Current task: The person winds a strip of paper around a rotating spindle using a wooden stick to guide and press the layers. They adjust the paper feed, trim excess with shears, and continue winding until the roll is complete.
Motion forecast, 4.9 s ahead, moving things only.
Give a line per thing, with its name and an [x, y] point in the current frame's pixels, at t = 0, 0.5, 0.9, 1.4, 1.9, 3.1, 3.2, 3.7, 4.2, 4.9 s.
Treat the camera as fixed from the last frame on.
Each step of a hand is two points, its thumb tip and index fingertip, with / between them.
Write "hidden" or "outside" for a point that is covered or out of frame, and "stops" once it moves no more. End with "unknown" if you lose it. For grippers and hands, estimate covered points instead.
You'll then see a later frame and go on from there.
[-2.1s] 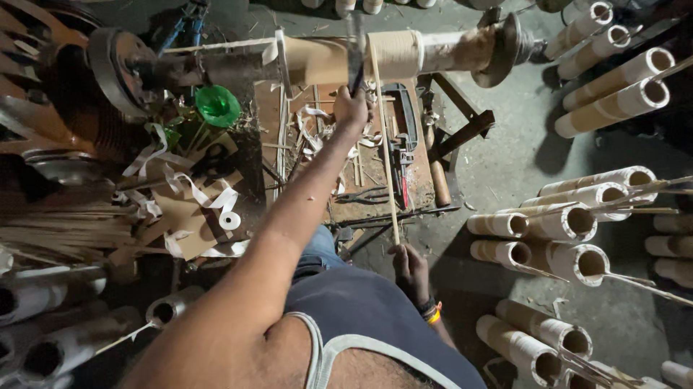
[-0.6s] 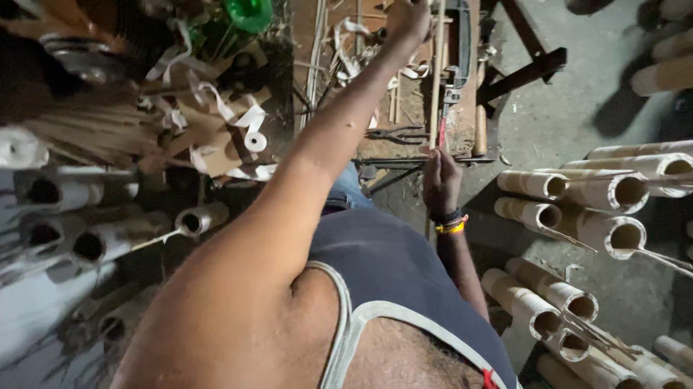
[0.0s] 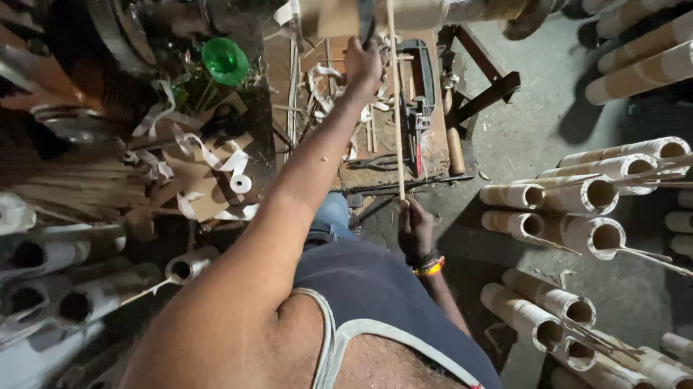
flat metal blade with dark handle: [366, 19] [368, 6] [373, 7] [371, 0] [371, 4] [368, 3] [359, 1] outside stops
long narrow beige paper strip: [396, 103] [399, 66] [396, 50] [394, 79] [392, 87] [387, 87] [384, 79] [384, 80] [384, 94] [385, 88]
left hand: [377, 31]/[373, 34] [378, 39]/[375, 41] [377, 45]/[375, 46] [375, 40]/[370, 42] [379, 38]/[378, 39] [372, 36]/[371, 40] [372, 35]/[370, 41] stops
right hand: [406, 203]/[400, 203] [408, 161]/[398, 163] [405, 123]/[398, 133] [403, 177]/[399, 178] [402, 183]/[393, 186] [398, 183]/[388, 192] [395, 172]/[383, 183] [394, 171]/[386, 179] [395, 194]/[387, 206] [396, 191]/[389, 189]

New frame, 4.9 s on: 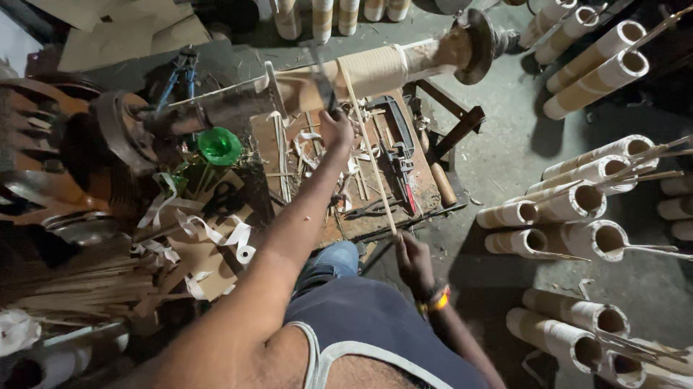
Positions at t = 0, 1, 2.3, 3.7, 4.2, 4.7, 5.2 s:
flat metal blade with dark handle: [323, 82] [318, 81] [337, 82] [315, 79] [313, 77] [312, 77] [313, 83]
long narrow beige paper strip: [367, 146] [366, 139] [368, 144] [357, 135] [361, 150] [356, 136] [360, 150]
left hand: [342, 105]/[340, 107] [342, 102]/[340, 103] [345, 103]/[342, 103] [336, 95]/[328, 99] [338, 93]/[327, 92] [338, 97]/[332, 100] [333, 97]/[332, 103]
right hand: [399, 236]/[392, 236] [394, 221]/[389, 222] [395, 234]/[390, 234] [385, 212]/[378, 226] [393, 241]/[388, 247] [381, 207]/[374, 217] [391, 240]/[385, 243]

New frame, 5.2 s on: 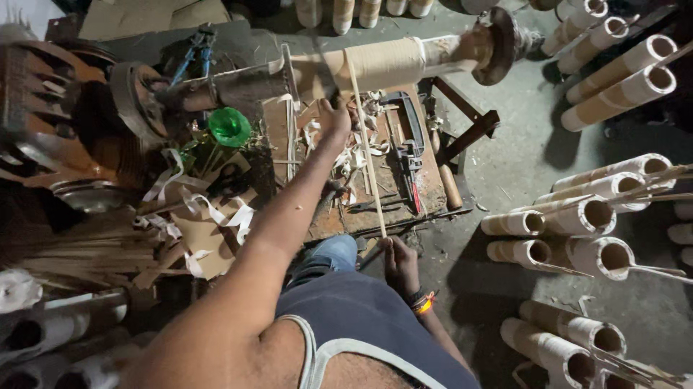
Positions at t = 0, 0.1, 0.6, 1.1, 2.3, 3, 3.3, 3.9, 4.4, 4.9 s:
flat metal blade with dark handle: [325, 71] [337, 68] [333, 70] [329, 72] [321, 57] [324, 44] [354, 42] [338, 38] [342, 42] [351, 39]
long narrow beige paper strip: [366, 145] [367, 142] [362, 127] [362, 141] [359, 113] [365, 99] [380, 118] [384, 117] [377, 110] [379, 117]
left hand: [344, 88]/[342, 94] [346, 93]/[345, 96] [345, 93]/[342, 96] [343, 88]/[335, 91] [342, 85]/[340, 87] [348, 72]/[345, 74] [359, 66]/[347, 66] [356, 57]/[354, 62] [356, 64]/[351, 65] [355, 64]/[348, 61]
right hand: [389, 239]/[382, 242] [389, 236]/[382, 240] [380, 200]/[375, 210] [383, 232]/[375, 234] [378, 193]/[371, 198] [384, 176]/[386, 184] [401, 217]/[396, 218] [408, 219]/[403, 221] [401, 202]/[397, 205] [402, 215]/[392, 222]

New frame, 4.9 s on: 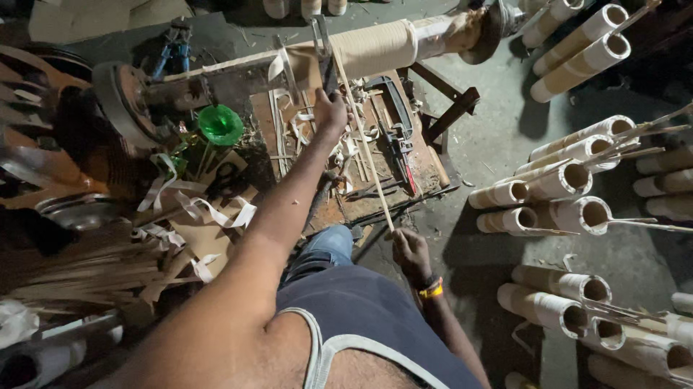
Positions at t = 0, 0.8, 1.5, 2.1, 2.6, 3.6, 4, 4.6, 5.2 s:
flat metal blade with dark handle: [325, 58] [303, 59] [304, 62] [299, 61] [311, 70] [318, 59] [313, 75] stops
long narrow beige paper strip: [362, 136] [355, 134] [346, 122] [348, 130] [358, 135] [353, 124] [345, 124] [349, 134] [345, 128]
left hand: [332, 84]/[324, 80] [324, 77]/[311, 75] [323, 84]/[315, 82] [317, 83]/[309, 80] [333, 82]/[317, 72] [325, 80]/[318, 83] [319, 83]/[311, 84] [321, 86]/[318, 90] [317, 80]/[314, 86]
right hand: [395, 233]/[386, 240] [392, 230]/[388, 232] [378, 203]/[368, 208] [380, 222]/[371, 228] [387, 224]/[379, 225] [384, 216]/[376, 219] [373, 201]/[366, 207] [380, 218]/[372, 221] [376, 214]/[369, 216]

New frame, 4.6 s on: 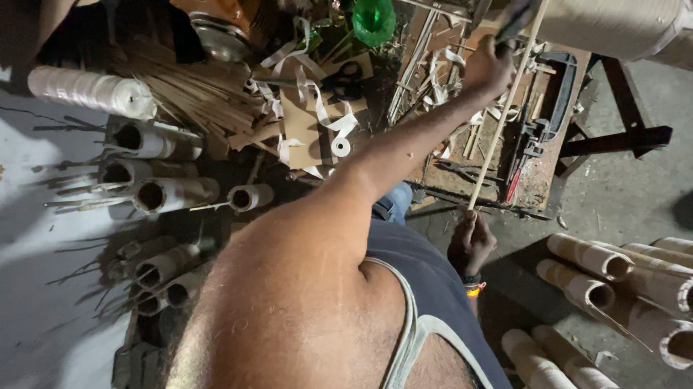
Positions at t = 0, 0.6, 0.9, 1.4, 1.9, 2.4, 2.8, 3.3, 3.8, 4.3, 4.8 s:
flat metal blade with dark handle: [515, 19] [520, 13] [511, 18] [495, 23] [481, 19] [499, 9] [505, 7] [527, 15] [509, 9] [517, 3] [537, 5]
long narrow beige paper strip: [507, 108] [508, 100] [503, 105] [489, 114] [482, 115] [490, 103] [502, 92] [504, 104] [500, 101] [508, 97] [512, 94]
left hand: [519, 34]/[509, 38] [520, 24]/[508, 29] [515, 17]/[504, 22] [501, 39]/[496, 41] [492, 32]/[489, 50] [514, 21]/[506, 32] [515, 26]/[510, 31] [515, 35]/[510, 44] [512, 31]/[506, 43] [522, 24]/[523, 37] [516, 32]/[517, 42]
right hand: [473, 214]/[461, 210] [473, 207]/[462, 204] [472, 207]/[461, 209] [460, 213]/[451, 211] [451, 220]/[443, 217] [456, 213]/[447, 209] [469, 200]/[461, 198] [467, 216]/[458, 216] [466, 213]/[458, 210] [472, 210]/[464, 210] [472, 211]/[463, 210]

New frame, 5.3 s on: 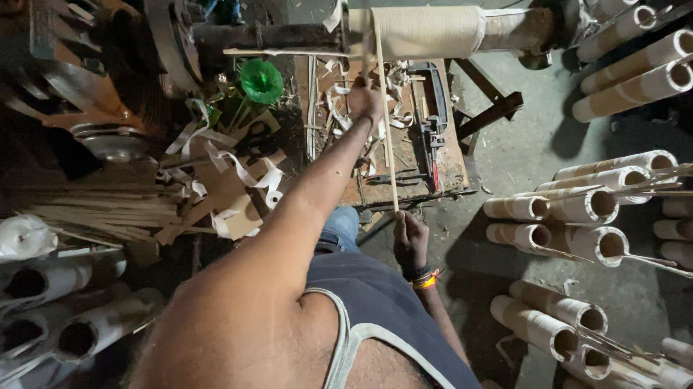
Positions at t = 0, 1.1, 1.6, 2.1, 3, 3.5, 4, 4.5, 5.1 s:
flat metal blade with dark handle: [366, 43] [348, 39] [341, 37] [366, 31] [357, 42] [359, 52] [352, 43] [354, 44] [360, 49]
long narrow beige paper strip: [387, 110] [377, 106] [375, 106] [379, 107] [372, 94] [373, 113] [374, 106] stops
left hand: [373, 72]/[377, 74] [364, 66]/[360, 68] [362, 63]/[366, 73] [370, 55]/[365, 60] [361, 80]/[360, 82] [364, 85]/[362, 90] [365, 80]/[362, 84] [361, 72]/[367, 81] [368, 79]/[369, 81]
right hand: [401, 212]/[393, 215] [393, 209]/[382, 211] [390, 207]/[379, 210] [390, 207]/[381, 209] [383, 185]/[374, 189] [385, 211]/[377, 213] [389, 206]/[379, 208] [388, 201]/[378, 203] [389, 198]/[379, 201]

